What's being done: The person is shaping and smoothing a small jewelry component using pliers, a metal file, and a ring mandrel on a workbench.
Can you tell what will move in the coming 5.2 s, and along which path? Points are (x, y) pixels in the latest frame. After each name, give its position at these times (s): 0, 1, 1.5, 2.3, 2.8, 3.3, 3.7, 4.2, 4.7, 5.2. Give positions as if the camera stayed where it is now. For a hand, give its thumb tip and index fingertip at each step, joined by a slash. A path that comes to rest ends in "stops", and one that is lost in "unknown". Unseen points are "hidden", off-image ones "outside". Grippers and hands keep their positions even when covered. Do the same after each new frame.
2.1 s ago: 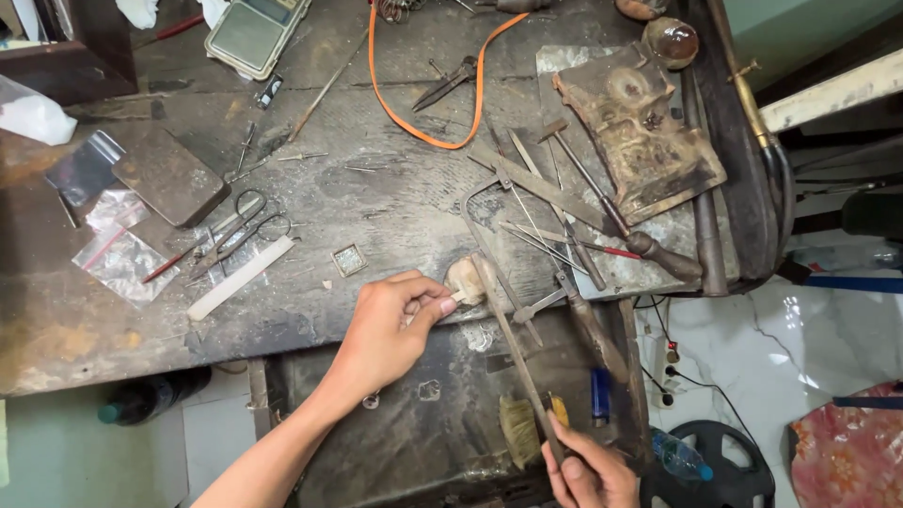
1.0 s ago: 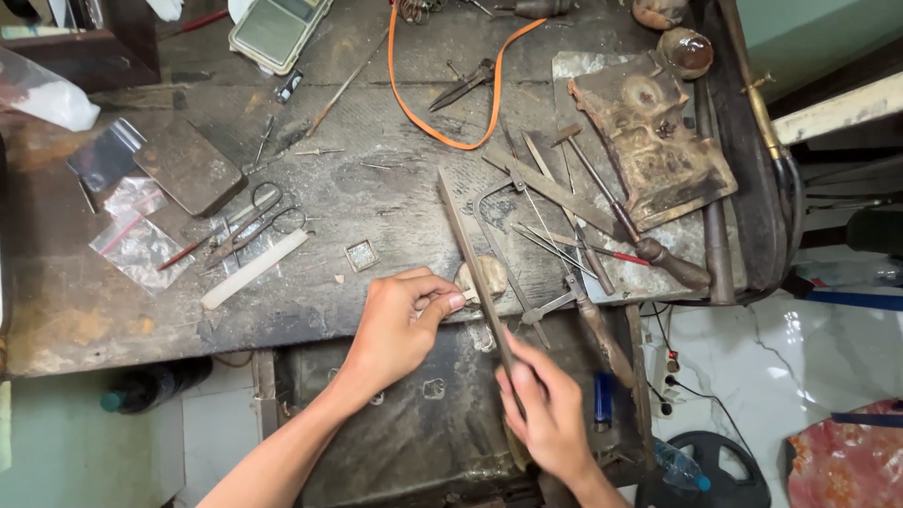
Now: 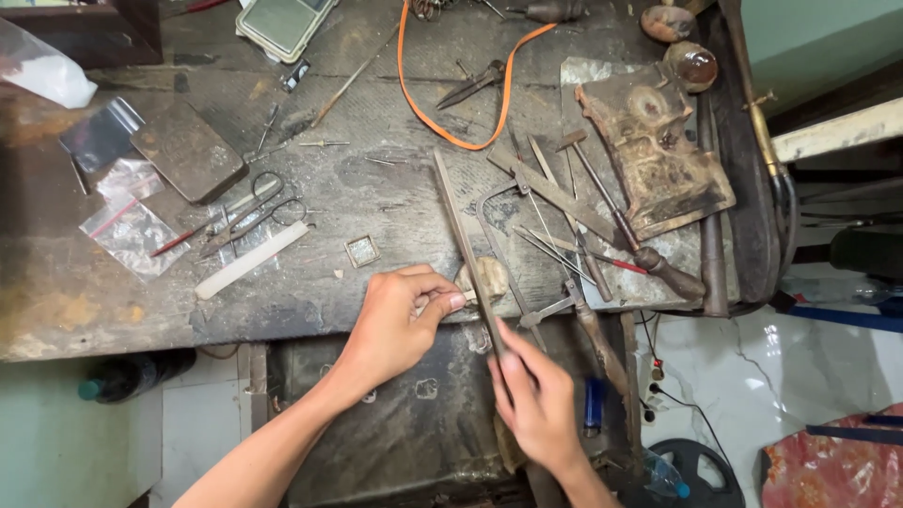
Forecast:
large flat metal file: (474, 275) (492, 320) (471, 260) (479, 281) (528, 350) (522, 396) (561, 403) (598, 385) (614, 413) (614, 413)
small metal strip (ring band): (470, 296) (470, 295) (471, 294) (472, 295) (445, 321) (438, 327) (435, 351) (455, 349) (509, 406) (490, 396)
left hand: (459, 295)/(464, 300) (459, 293)/(463, 300) (461, 293)/(466, 300) (462, 292)/(465, 299) (438, 316)/(449, 322) (439, 331)/(451, 320) (440, 346)/(442, 316) (456, 350)/(463, 348) (495, 396)/(500, 388) (479, 390)/(481, 362)
right hand: (507, 360)/(493, 322) (527, 407)/(514, 372) (495, 346)/(485, 305) (501, 368)/(493, 327) (540, 421)/(557, 390) (569, 447)/(569, 418) (601, 444)/(597, 411) (596, 397)/(610, 395) (531, 409)/(545, 387) (501, 405)/(498, 399)

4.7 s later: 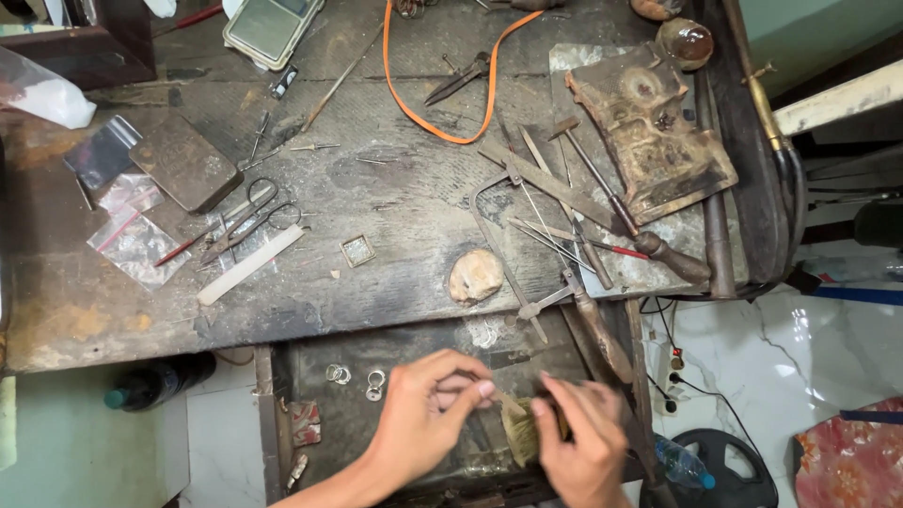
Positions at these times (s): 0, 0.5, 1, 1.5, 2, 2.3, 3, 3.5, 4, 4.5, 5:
small metal strip (ring band): (505, 399) (487, 390) (759, 257) (757, 225) (635, 373) (561, 464) (467, 407) (465, 362) (472, 378) (465, 378) (455, 380)
tapered steel ring mandrel: (713, 198) (713, 198) (713, 198) (727, 187) (741, 249) (577, 351) (447, 371) (451, 382) (448, 379) (445, 381) (442, 384)
left hand: (491, 390)/(495, 382) (475, 384)/(476, 357) (451, 386)/(454, 391) (415, 391)/(425, 364) (435, 394)/(438, 352) (485, 430)/(490, 380) (445, 369)/(463, 373) (458, 385)/(450, 371) (450, 381)/(457, 375) (436, 377)/(445, 379) (428, 382)/(443, 399)
right hand: (532, 402)/(545, 379) (499, 399)/(496, 393) (716, 252)/(748, 242) (726, 232)/(742, 236) (738, 327)/(739, 333) (531, 474)/(535, 452) (444, 459)/(463, 422) (465, 364)/(459, 359) (462, 381)/(457, 379) (456, 381)/(458, 388) (447, 383)/(457, 393)

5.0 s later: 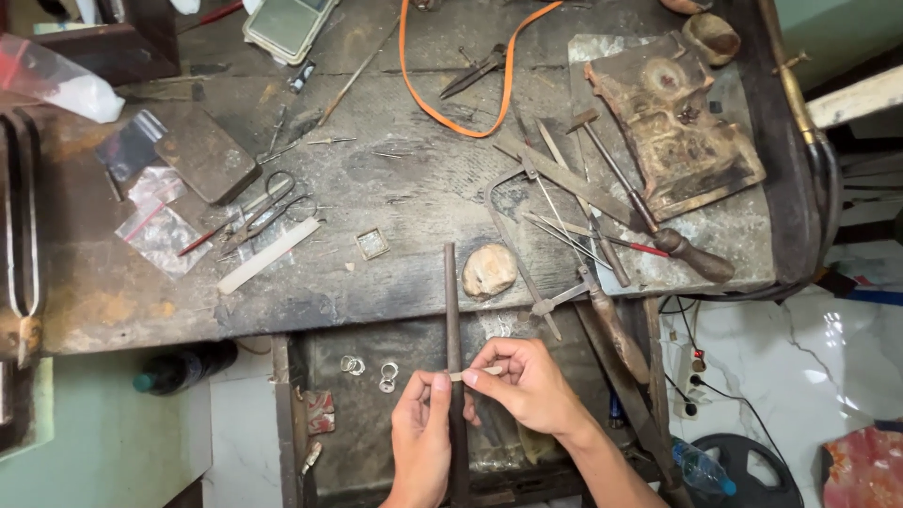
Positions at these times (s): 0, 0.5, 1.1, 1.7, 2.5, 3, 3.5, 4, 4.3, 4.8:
left hand: (442, 375)/(457, 393) (446, 369)/(458, 370) (452, 380)/(461, 388) (452, 364)/(465, 369) (440, 363)/(460, 386) (441, 362)/(457, 380) (441, 359)/(460, 371) (438, 350)/(458, 368) (441, 352)/(456, 369) (429, 355)/(458, 363)
right hand: (460, 377)/(470, 388) (470, 371)/(468, 368) (472, 383)/(466, 373) (471, 365)/(465, 358) (466, 371)/(460, 365) (470, 368)/(469, 360) (464, 369)/(462, 358) stops

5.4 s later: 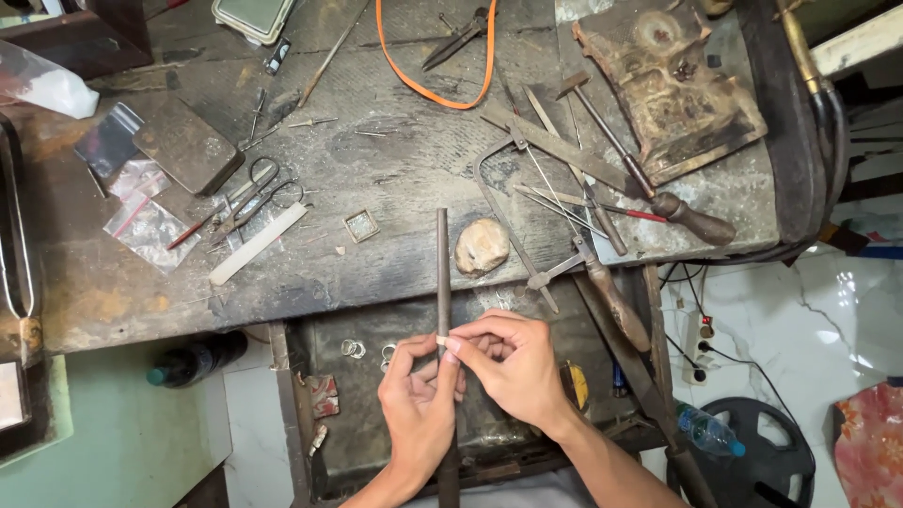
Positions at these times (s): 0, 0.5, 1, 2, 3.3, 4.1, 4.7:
small jeweler's hammer: (612, 138) (612, 138) (612, 138) (612, 138) (612, 138) (610, 136) (556, 313)
left hand: (453, 355)/(443, 356) (439, 350)/(449, 357) (440, 350)/(458, 345) (439, 346)/(457, 330) (434, 344)/(448, 352) (431, 334)/(438, 350) (435, 327)/(457, 340)
right hand: (447, 344)/(448, 339) (450, 343)/(424, 332) (449, 339)/(424, 336) (446, 338)/(420, 335) (445, 328)/(419, 330) (619, 164)/(624, 145) (565, 330)/(557, 315)

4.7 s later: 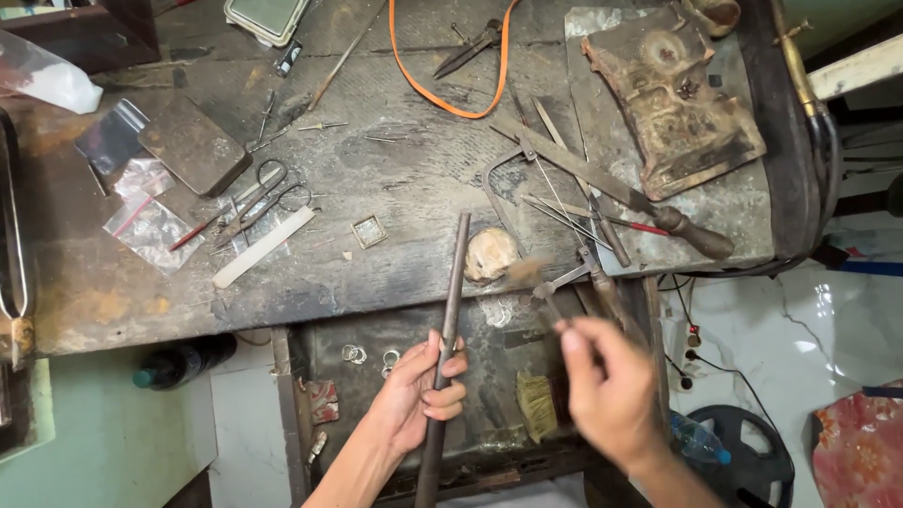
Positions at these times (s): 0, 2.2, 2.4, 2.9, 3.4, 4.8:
small metal strip (ring band): (446, 343) (456, 343) (457, 345) (458, 350) (458, 349) (454, 371)
tapered steel ring mandrel: (444, 361) (456, 343) (458, 344) (458, 347) (458, 350) (450, 355)
small jeweler's hammer: (562, 325) (534, 373) (529, 383) (532, 383) (529, 385) (627, 220)
left hand: (438, 336)/(460, 349) (441, 334)/(473, 346) (443, 337)/(476, 347) (443, 338)/(470, 354) (443, 338)/(471, 354) (440, 366)/(447, 364)
right hand: (570, 341)/(562, 326) (579, 402)/(564, 392) (570, 395)/(558, 383) (562, 395)/(551, 384) (553, 396)/(554, 382) (472, 373)/(476, 385)

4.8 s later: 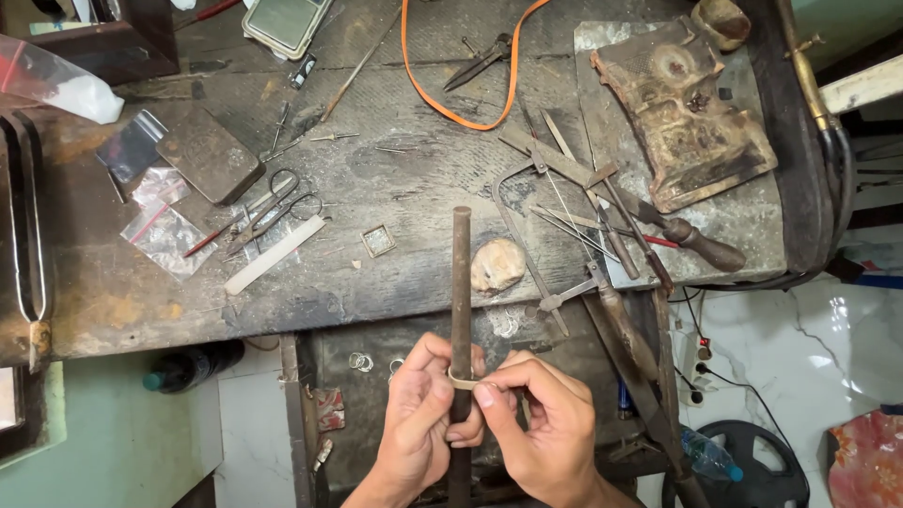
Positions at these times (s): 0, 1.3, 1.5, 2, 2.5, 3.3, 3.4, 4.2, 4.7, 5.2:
small metal strip (ring band): (464, 382) (465, 393) (454, 378) (313, 263) (414, 307) (460, 345) (466, 350) (468, 360) (477, 372) (490, 376)
tapered steel ring mandrel: (461, 367) (469, 370) (447, 358) (606, 399) (779, 147) (768, 190) stops
left hand: (451, 377)/(457, 375) (460, 384)/(462, 389) (435, 372)/(454, 372) (341, 277)/(308, 263) (422, 322)/(408, 287) (475, 364)/(466, 341) (474, 362)/(470, 345) (478, 373)/(479, 357) (478, 385)/(482, 364) (487, 387)/(493, 365)
right hand: (483, 385)/(487, 396) (469, 397)/(464, 357) (483, 437)/(458, 334) (630, 416)/(635, 407) (779, 236)/(813, 229) (486, 416)/(441, 392) (472, 445)/(421, 407) (486, 492)/(407, 425) (518, 495)/(403, 461) (538, 500)/(443, 502)

